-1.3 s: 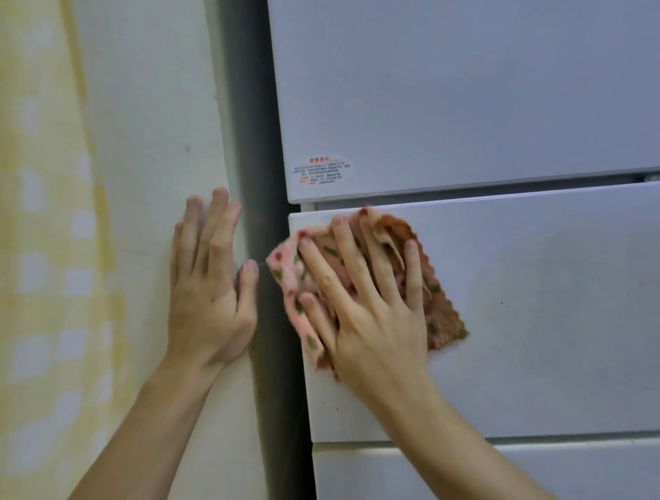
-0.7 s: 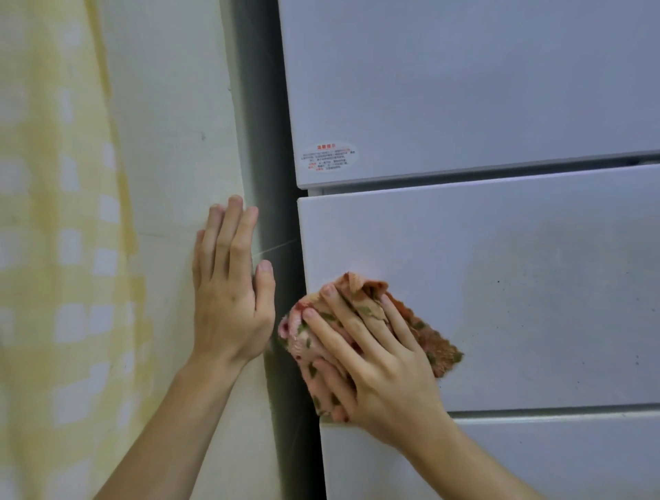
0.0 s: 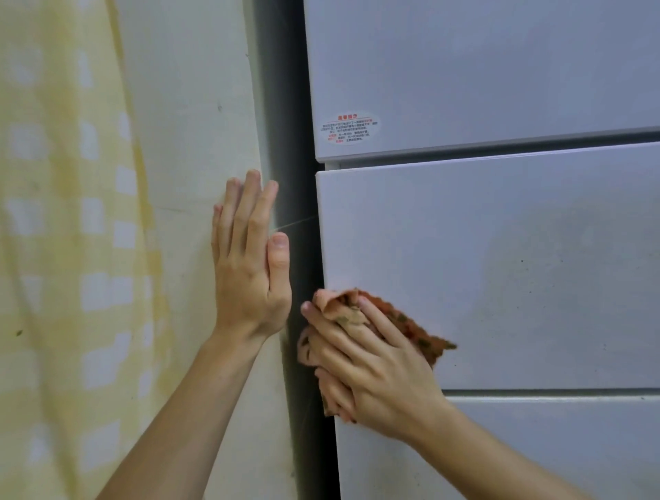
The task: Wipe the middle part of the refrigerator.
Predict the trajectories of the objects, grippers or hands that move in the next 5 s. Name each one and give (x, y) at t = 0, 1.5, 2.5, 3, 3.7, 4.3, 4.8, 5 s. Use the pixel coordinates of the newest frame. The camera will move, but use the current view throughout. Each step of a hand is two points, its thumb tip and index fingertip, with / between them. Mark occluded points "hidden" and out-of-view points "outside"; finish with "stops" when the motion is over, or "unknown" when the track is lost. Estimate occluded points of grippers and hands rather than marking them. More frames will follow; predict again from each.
pink floral cleaning cloth: (361, 345) (449, 235) (487, 310) (552, 169) (439, 172) (598, 153) (430, 168) (357, 165)
left hand: (271, 229)/(265, 183) (369, 261)/(368, 212) (395, 278)/(402, 220) (414, 255)/(415, 203) (409, 236)/(390, 188) (414, 238)/(412, 180) (364, 248)/(333, 194) (373, 244)/(319, 200)
right hand: (326, 359)/(314, 325) (444, 250)/(444, 200) (499, 319)/(488, 296) (564, 178)/(544, 148) (431, 191)/(423, 158) (606, 165)/(584, 134) (423, 190)/(417, 159) (348, 187)/(345, 167)

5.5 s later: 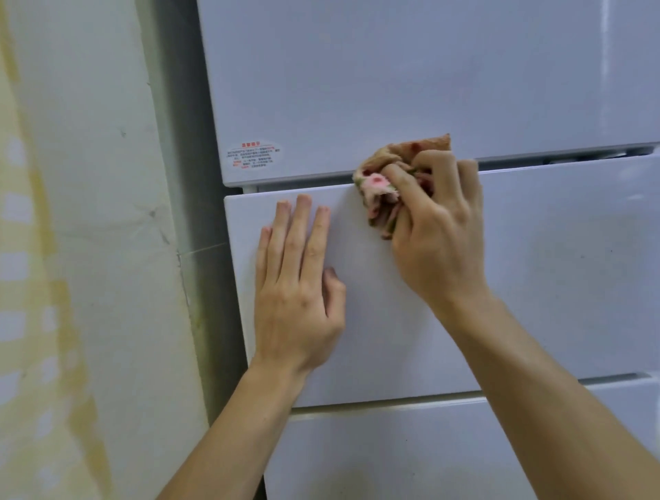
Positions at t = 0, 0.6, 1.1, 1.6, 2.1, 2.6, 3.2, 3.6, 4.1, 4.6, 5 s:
pink floral cleaning cloth: (404, 182) (473, 319) (498, 245) (546, 264) (551, 351) (599, 219) (654, 208) (628, 340) (649, 179) (642, 320) (576, 256)
left hand: (321, 265)/(312, 206) (389, 275)/(395, 217) (406, 273)/(414, 219) (424, 279)/(442, 238) (474, 276)/(457, 232) (477, 279)/(488, 225) (500, 278)/(518, 224) (501, 277)/(518, 222) (506, 276)/(520, 222) (497, 282)/(513, 229) (464, 286)/(475, 232)
right hand: (408, 187)/(391, 167) (476, 318)/(464, 301) (493, 269)/(487, 238) (539, 270)/(538, 252) (532, 360)/(543, 343) (612, 231)/(595, 210) (656, 200)/(629, 197) (618, 344)/(611, 325) (658, 174)/outside (640, 316)/(652, 298) (558, 258)/(558, 219)

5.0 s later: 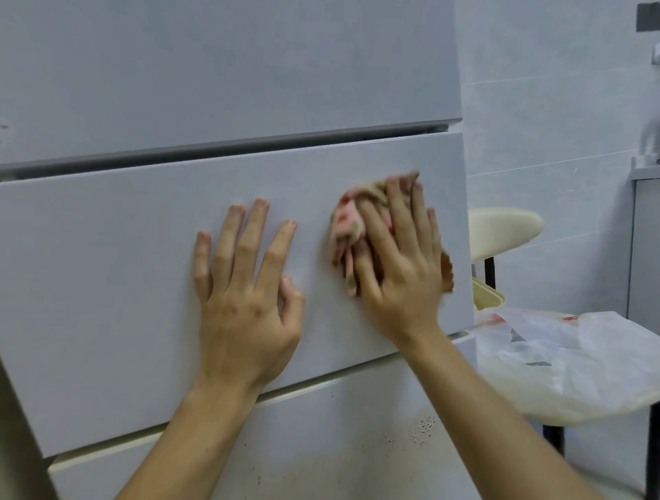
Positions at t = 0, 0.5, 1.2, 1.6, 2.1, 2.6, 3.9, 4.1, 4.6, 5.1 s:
pink floral cleaning cloth: (384, 232) (425, 224) (434, 219) (333, 336) (410, 199) (373, 289) (172, 390) (183, 336) (87, 395) (26, 238)
left hand: (280, 273)/(282, 216) (270, 276)/(272, 221) (269, 278)/(272, 223) (262, 280)/(257, 220) (263, 280)/(257, 221) (240, 287)/(238, 229) (57, 307)/(38, 242) (52, 308)/(37, 246) outside outside
right hand: (366, 235)/(369, 197) (417, 221)/(429, 185) (426, 212)/(452, 174) (318, 340)/(307, 298) (398, 193)/(422, 152) (364, 285)/(356, 242) (168, 380)/(152, 364) (202, 322)/(185, 313) (80, 378)/(77, 381) (15, 230)/(22, 205)

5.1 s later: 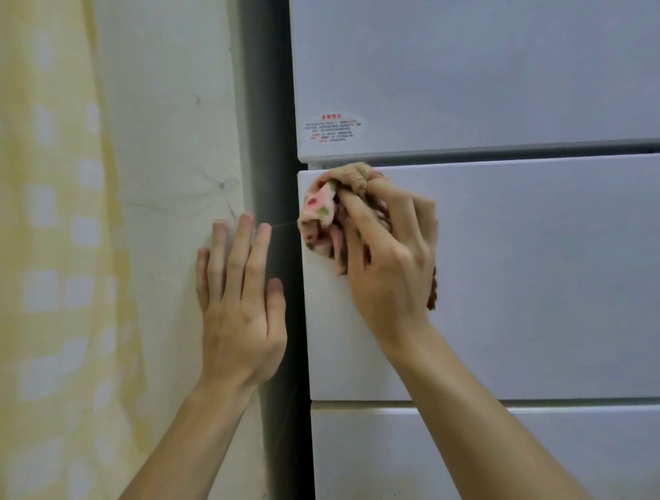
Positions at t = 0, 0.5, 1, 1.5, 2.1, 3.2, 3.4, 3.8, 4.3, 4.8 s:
pink floral cleaning cloth: (351, 216) (333, 382) (440, 371) (477, 401) (435, 399) (425, 394) (423, 378) (436, 389) (455, 381) (457, 377)
left hand: (268, 278)/(257, 226) (282, 314)/(292, 287) (383, 308)/(413, 314) (453, 371)/(446, 293) (411, 327)/(426, 324) (389, 306)/(431, 332) (390, 303)/(416, 311) (422, 308)/(394, 319) (375, 295)/(404, 282) (381, 323)/(403, 288)
right hand: (349, 209)/(351, 189) (339, 365)/(332, 354) (461, 369)/(482, 311) (514, 331)/(512, 309) (505, 357)/(505, 359) (483, 364)/(490, 363) (496, 367)/(507, 420) (506, 362)/(464, 380) (513, 346)/(486, 337) (500, 352)/(495, 293)

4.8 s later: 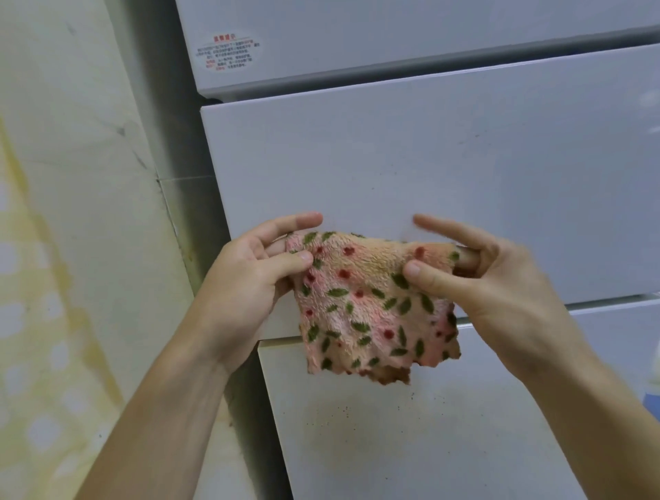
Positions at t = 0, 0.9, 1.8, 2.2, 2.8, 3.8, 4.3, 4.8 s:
pink floral cleaning cloth: (373, 301) (366, 294) (324, 195) (422, 249) (484, 250) (619, 185) (584, 269) outside
left hand: (304, 259)/(322, 223) (321, 243)/(315, 240) (227, 221)/(211, 174) (287, 240)/(274, 190) (370, 224)/(330, 172) (427, 224)/(383, 165) (425, 225)/(383, 170) (398, 228)/(368, 175)
right hand: (408, 272)/(410, 218) (419, 239)/(428, 202) (290, 214)/(309, 158) (381, 259)/(405, 204) (461, 260)/(479, 211) (625, 153)/(644, 107) (546, 269)/(607, 228) outside

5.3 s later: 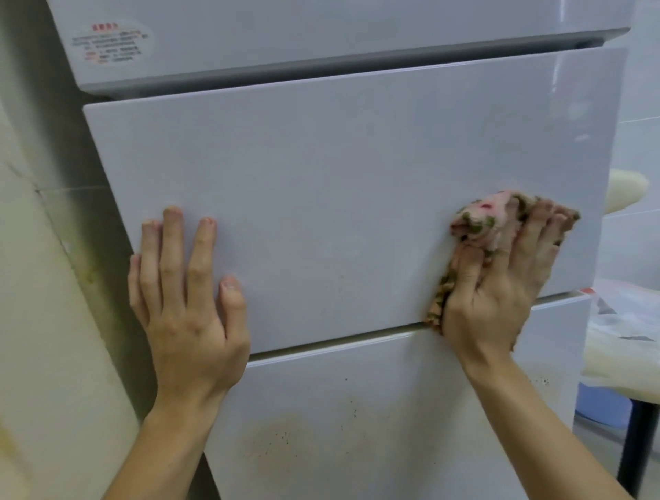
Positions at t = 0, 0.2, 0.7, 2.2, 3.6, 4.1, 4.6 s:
pink floral cleaning cloth: (495, 253) (413, 265) (238, 309) (358, 286) (553, 253) (377, 355) (374, 423)
left hand: (220, 276)/(199, 221) (201, 289)/(184, 237) (173, 302)/(158, 250) (198, 337)/(166, 283) (279, 324)/(220, 278) (326, 354)/(346, 323) (338, 360)/(356, 344)
right hand: (484, 242)/(533, 205) (388, 255)/(427, 219) (200, 318)/(205, 273) (330, 310)/(360, 266) (534, 270)/(577, 231) (377, 326)/(358, 289) (351, 343)/(372, 387)

